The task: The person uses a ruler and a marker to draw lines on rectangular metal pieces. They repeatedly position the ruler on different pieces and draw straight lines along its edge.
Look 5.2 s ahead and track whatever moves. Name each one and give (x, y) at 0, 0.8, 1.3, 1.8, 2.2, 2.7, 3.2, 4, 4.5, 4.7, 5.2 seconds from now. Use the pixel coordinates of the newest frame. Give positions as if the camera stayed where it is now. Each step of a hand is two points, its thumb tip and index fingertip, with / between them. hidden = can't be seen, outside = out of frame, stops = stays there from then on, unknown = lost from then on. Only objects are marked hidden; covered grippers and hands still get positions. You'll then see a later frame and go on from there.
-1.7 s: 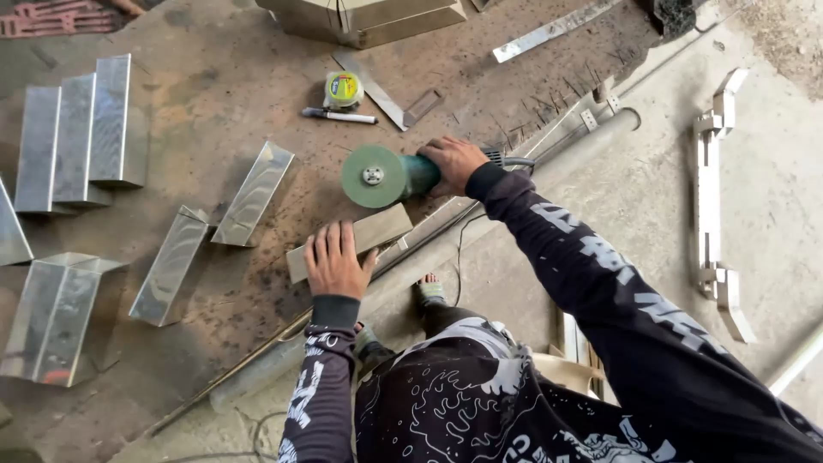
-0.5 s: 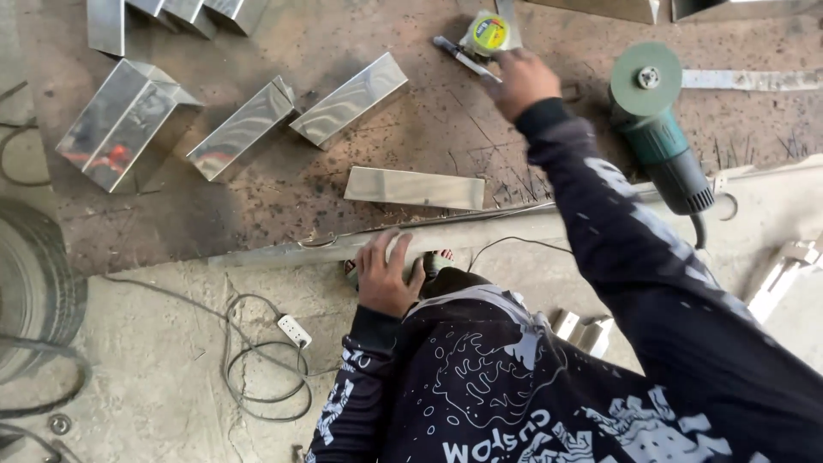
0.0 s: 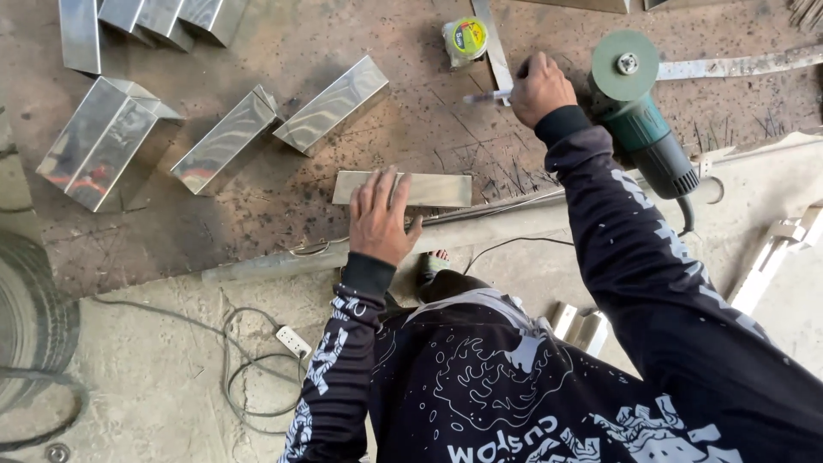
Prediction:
white marker pen: (491, 96) (535, 270) (438, 193) (447, 213) (482, 123) (446, 187) (452, 177) outside outside outside outside
steel try square ruler: (496, 54) (471, 237) (258, 319) (161, 324) (165, 324) (286, 284) (344, 283) (297, 337) (307, 355) (303, 353) (300, 346)
rectangular metal piece: (404, 189) (404, 189) (399, 187) (410, 190) (413, 188) (411, 180) (414, 151) outside outside outside outside
translucent marker cap: (473, 99) (549, 280) (420, 205) (424, 223) (468, 107) (427, 193) (437, 183) hidden hidden hidden hidden
left hand: (420, 217)/(404, 174) (490, 266)/(472, 192) (291, 308)/(262, 267) (232, 332)/(207, 304) (228, 337)/(208, 311) (321, 303)/(299, 279) (368, 299)/(343, 280) (324, 352)/(297, 344) (331, 365)/(303, 359) (330, 361)/(304, 356) (333, 361)/(309, 353)
right hand: (526, 80)/(528, 77) (466, 253)/(455, 240) (442, 202)/(447, 171) (450, 213)/(453, 192) (461, 141)/(469, 155) (448, 207)/(450, 168) (459, 193)/(457, 148) outside outside outside outside

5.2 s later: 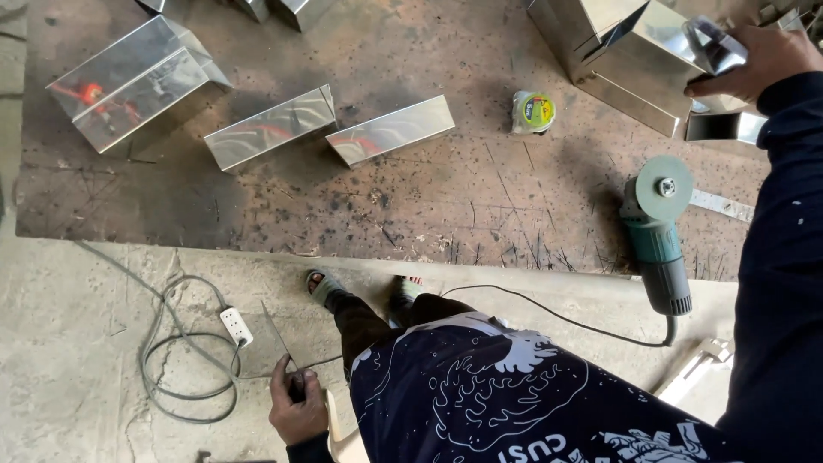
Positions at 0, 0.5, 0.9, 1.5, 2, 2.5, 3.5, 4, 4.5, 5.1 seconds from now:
white marker pen: (714, 44) (714, 44) (700, 45) (457, 202) (573, 226) (515, 219) (508, 226) stops
steel try square ruler: (285, 354) (273, 355) (273, 370) (317, 274) (487, 262) (477, 210) (453, 194) (457, 201) (464, 204) (462, 207)
rectangular metal piece: (669, 36) (674, 34) (668, 38) (429, 211) (456, 222) (444, 217) (444, 208) (441, 204) stops
translucent marker cap: hidden hidden hidden (439, 195) (571, 211) (510, 207) (501, 216) stops
left hand: (307, 373)/(283, 358) (295, 374)/(271, 361) (292, 387)/(269, 374) (355, 324)/(336, 303) (468, 254)/(458, 248) (470, 300)/(485, 254) (461, 257)/(471, 233) (458, 257)/(461, 237) (467, 260)/(468, 244) (463, 261)/(469, 244)
right hand: (683, 86)/(726, 54) (685, 80)/(731, 15) (673, 84)/(708, 36) (457, 222)/(470, 179) (550, 224)/(546, 240) (496, 227)/(500, 236) (496, 233)/(491, 230) stops

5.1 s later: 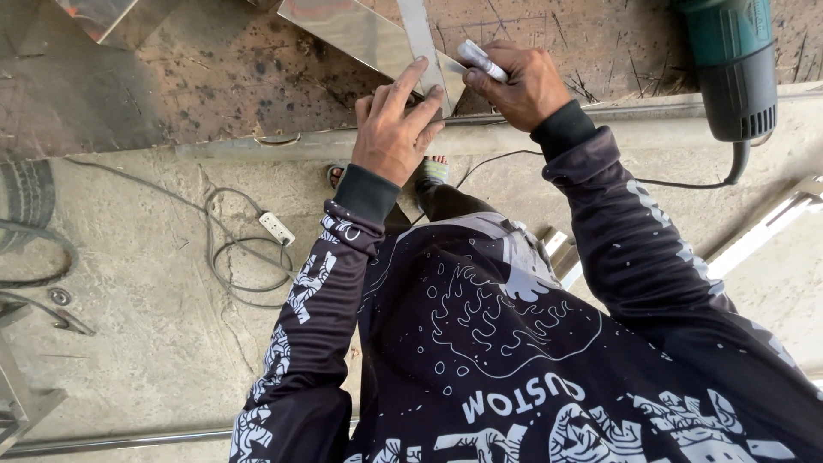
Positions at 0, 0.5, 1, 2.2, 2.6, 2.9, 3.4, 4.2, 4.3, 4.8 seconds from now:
white marker pen: (484, 62) (481, 63) (481, 60) (480, 60) (481, 60) (481, 59) (516, 18) (557, 35) (563, 41) (518, 91)
steel try square ruler: (422, 46) (421, 48) (423, 51) (427, 56) (429, 59) (427, 60) (424, 47) (416, 28) (415, 32) (416, 35)
rectangular metal piece: (373, 41) (372, 43) (375, 44) (385, 53) (385, 55) (385, 56) (363, 37) stops
translucent marker cap: (469, 51) (467, 53) (464, 52) (460, 52) (460, 53) (459, 53) (498, 13) (532, 4) stops
right hand: (465, 74)/(462, 66) (464, 74)/(464, 70) (465, 75)/(461, 68) (466, 72)/(459, 61) (465, 72)/(459, 64) (464, 72)/(459, 65) (523, 44)/(505, 46) (570, 41)/(574, 13) (568, 46)/(580, 18) (479, 95)/(497, 57)

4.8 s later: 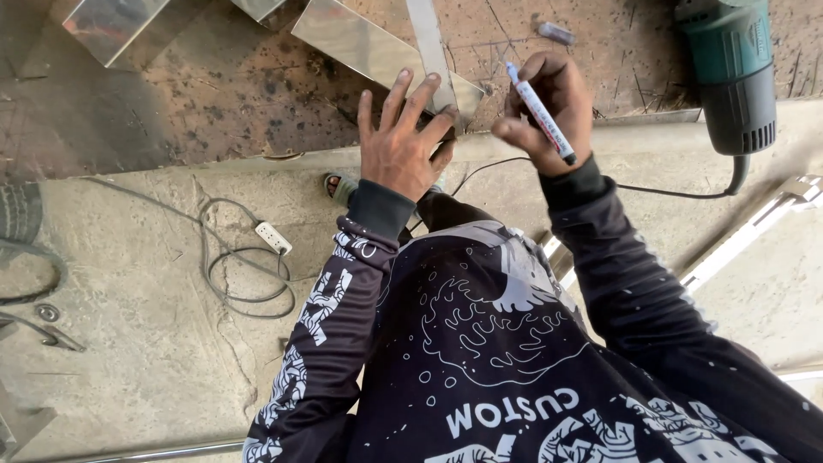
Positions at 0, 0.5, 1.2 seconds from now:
white marker pen: (540, 113) (500, 111) (508, 124)
right hand: (501, 116)/(519, 80) (471, 86)/(479, 85) (471, 104)/(486, 106)

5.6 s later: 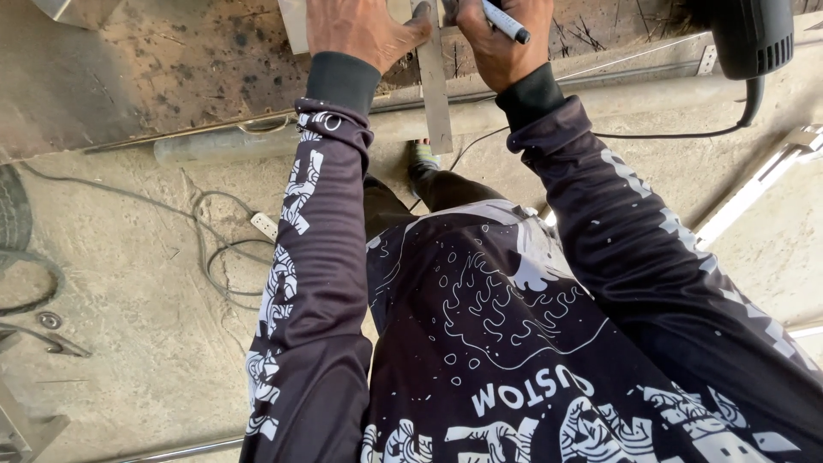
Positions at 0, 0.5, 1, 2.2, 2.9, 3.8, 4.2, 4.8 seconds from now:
white marker pen: hidden (497, 40) (463, 68) (590, 3) (575, 63) (525, 40) stops
steel try square ruler: hidden hidden (436, 55) outside (467, 33) (453, 72) (456, 70) (465, 64)
rectangular metal piece: (296, 23) (296, 23) (296, 23) (296, 23) (296, 23) (461, 13) (469, 11) (478, 6)

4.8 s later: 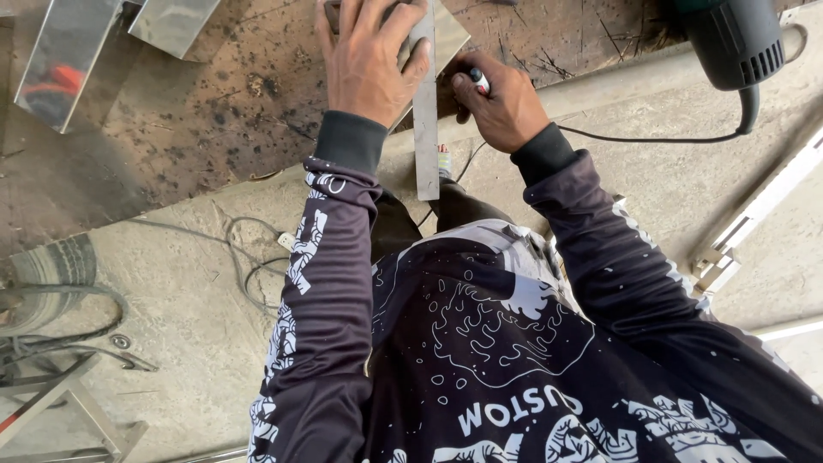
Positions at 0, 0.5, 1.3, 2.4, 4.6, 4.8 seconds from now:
white marker pen: (478, 80) (479, 78) (479, 79) (491, 57) stops
left hand: (418, 40)/(417, 12) (421, 40)/(418, 8) (422, 37)/(414, 16) (434, 34)/outside stops
right hand: (454, 74)/(449, 69) (454, 72)/(449, 74) (453, 72)/(448, 71) (448, 30)/outside (460, 22)/(460, 19) (460, 21)/(462, 17)

